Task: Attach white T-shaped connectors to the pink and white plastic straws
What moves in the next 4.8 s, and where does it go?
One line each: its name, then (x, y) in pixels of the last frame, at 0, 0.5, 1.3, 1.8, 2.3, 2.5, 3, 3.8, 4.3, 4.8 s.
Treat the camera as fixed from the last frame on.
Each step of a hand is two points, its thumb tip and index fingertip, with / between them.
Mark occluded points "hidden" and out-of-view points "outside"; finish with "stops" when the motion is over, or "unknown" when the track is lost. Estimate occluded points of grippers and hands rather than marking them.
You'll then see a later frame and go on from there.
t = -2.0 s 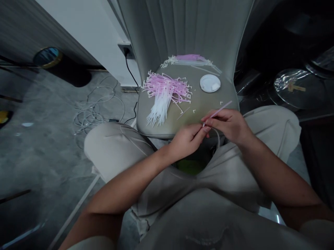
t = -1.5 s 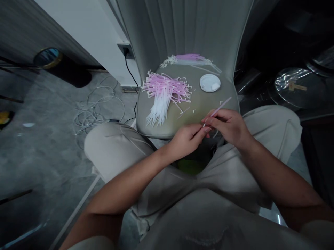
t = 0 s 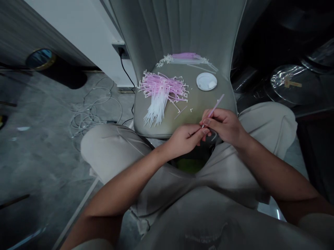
white straw with connector: (214, 135) (214, 135) (213, 132) (213, 133) (213, 134) (213, 135) (213, 134) (211, 132) (213, 132) (210, 130)
left hand: (210, 130)/(206, 141) (209, 129)/(207, 140) (209, 130)/(206, 141) (208, 129)/(203, 142) (209, 129)/(202, 141) (208, 129)/(202, 141) (208, 128)/(201, 141) (208, 128)/(201, 141) (208, 128)/(204, 139) (205, 122)/(199, 137)

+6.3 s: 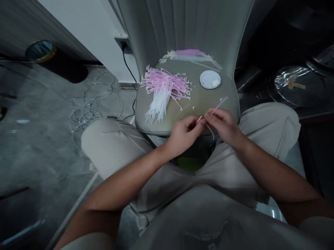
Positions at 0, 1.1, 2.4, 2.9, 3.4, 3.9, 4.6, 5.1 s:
pink plastic straw: (216, 108) (224, 110) (239, 103) (223, 113) (223, 112) (223, 113) stops
white straw with connector: (211, 131) (211, 138) (213, 125) (212, 136) (206, 142) stops
left hand: (207, 120)/(205, 130) (210, 125)/(206, 137) (209, 126)/(204, 141) (213, 132)/(206, 145) (212, 130)/(208, 144) (212, 132)/(203, 146) (213, 134)/(201, 149) (213, 134)/(201, 149)
right hand: (204, 113)/(207, 124) (206, 113)/(208, 127) (218, 106)/(217, 121) (204, 119)/(207, 136) (204, 118)/(206, 134) (204, 121)/(207, 135) (203, 123)/(206, 138) (203, 122)/(207, 134)

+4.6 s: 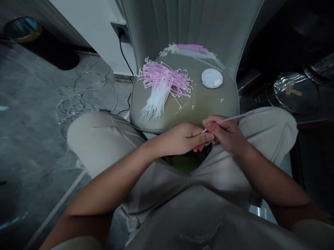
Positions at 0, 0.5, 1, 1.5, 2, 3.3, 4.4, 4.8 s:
pink plastic straw: (228, 119) (227, 117) (224, 126) (223, 123) (223, 122) (222, 124) (216, 105) (213, 98)
white straw with connector: (209, 143) (208, 145) (208, 144) (207, 146) (207, 145) (207, 144) (194, 129) (188, 120)
left hand: (214, 137)/(200, 152) (214, 137)/(201, 151) (215, 138)/(197, 153) (217, 137)/(195, 152) (218, 137)/(193, 150) (224, 140)/(190, 147) (200, 115)/(195, 120) (185, 97)/(189, 101)
right hand: (204, 124)/(207, 140) (204, 123)/(208, 136) (204, 127)/(206, 137) (202, 124)/(205, 135) (203, 122)/(206, 134) (202, 126)/(207, 137) (199, 107)/(201, 115) (203, 104)/(203, 112)

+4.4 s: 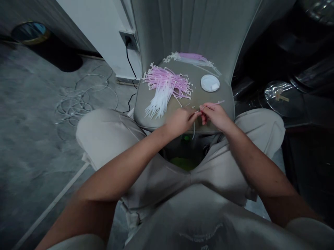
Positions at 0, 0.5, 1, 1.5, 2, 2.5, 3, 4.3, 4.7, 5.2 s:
pink plastic straw: (214, 105) (211, 99) hidden hidden hidden hidden hidden (208, 95) stops
white straw with connector: (194, 126) (188, 119) (199, 119) (214, 114) (209, 116) (207, 109) (207, 107) (196, 102) (197, 100) (197, 103)
thin pink plastic straw: hidden hidden hidden hidden hidden (187, 102) (188, 101) (191, 101) (191, 103) (192, 107)
left hand: (200, 114)/(195, 119) (187, 97)/(190, 102) (201, 96)/(205, 98) (190, 92)/(187, 95) (189, 107)/(183, 105) (184, 104)/(183, 103) (189, 102)/(188, 105) (193, 102)/(194, 109) (193, 103)/(193, 112) (194, 106)/(193, 114)
right hand: (199, 106)/(201, 113) (202, 105)/(203, 112) (201, 100)/(198, 105) (206, 97)/(209, 97) (197, 104)/(196, 101) (198, 94)/(199, 95) (198, 91)/(199, 96) (195, 98)/(199, 107) (196, 94)/(197, 108) (197, 97)/(199, 109)

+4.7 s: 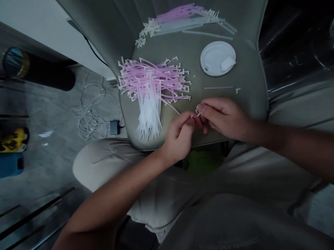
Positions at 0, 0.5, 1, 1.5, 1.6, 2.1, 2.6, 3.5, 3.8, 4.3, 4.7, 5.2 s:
white straw with connector: (199, 114) (201, 120) (201, 122) (203, 125) (202, 125) (202, 126) (201, 126) (200, 125) (200, 125) (199, 124) (199, 123) (198, 121)
thin pink plastic straw: (190, 117) (195, 123) (197, 127) (198, 128) (198, 128) (198, 129) (198, 129) (197, 128) (197, 127) (196, 127) (195, 126) (195, 124)
left hand: (195, 117)/(198, 130) (197, 125)/(198, 138) (203, 126)/(207, 143) (202, 128)/(198, 145) (201, 128)/(198, 144) (199, 129)/(193, 145) (201, 129)/(190, 144) (200, 128)/(192, 142) (199, 128)/(190, 141) (198, 126)/(190, 140) (198, 125)/(191, 139) (199, 122)/(193, 137)
right hand: (196, 106)/(203, 124) (198, 113)/(207, 131) (199, 116)/(209, 135) (199, 117)/(210, 135) (198, 118)/(211, 135) (199, 119)/(211, 137) (199, 120)/(210, 136) (198, 119)/(210, 136) (197, 120)/(210, 135) (196, 119)/(209, 133) (195, 118)/(208, 132) (195, 115)/(207, 131)

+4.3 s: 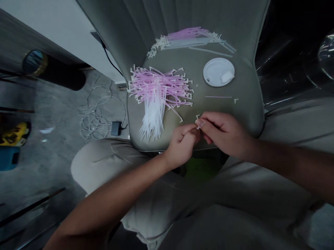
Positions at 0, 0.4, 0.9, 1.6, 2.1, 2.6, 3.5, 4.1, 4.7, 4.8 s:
white straw with connector: (199, 128) (198, 127) (198, 124) (200, 124) (200, 124) stops
right hand: (196, 122)/(208, 136) (195, 121)/(207, 136) (195, 119)/(206, 134) (197, 116)/(205, 134) stops

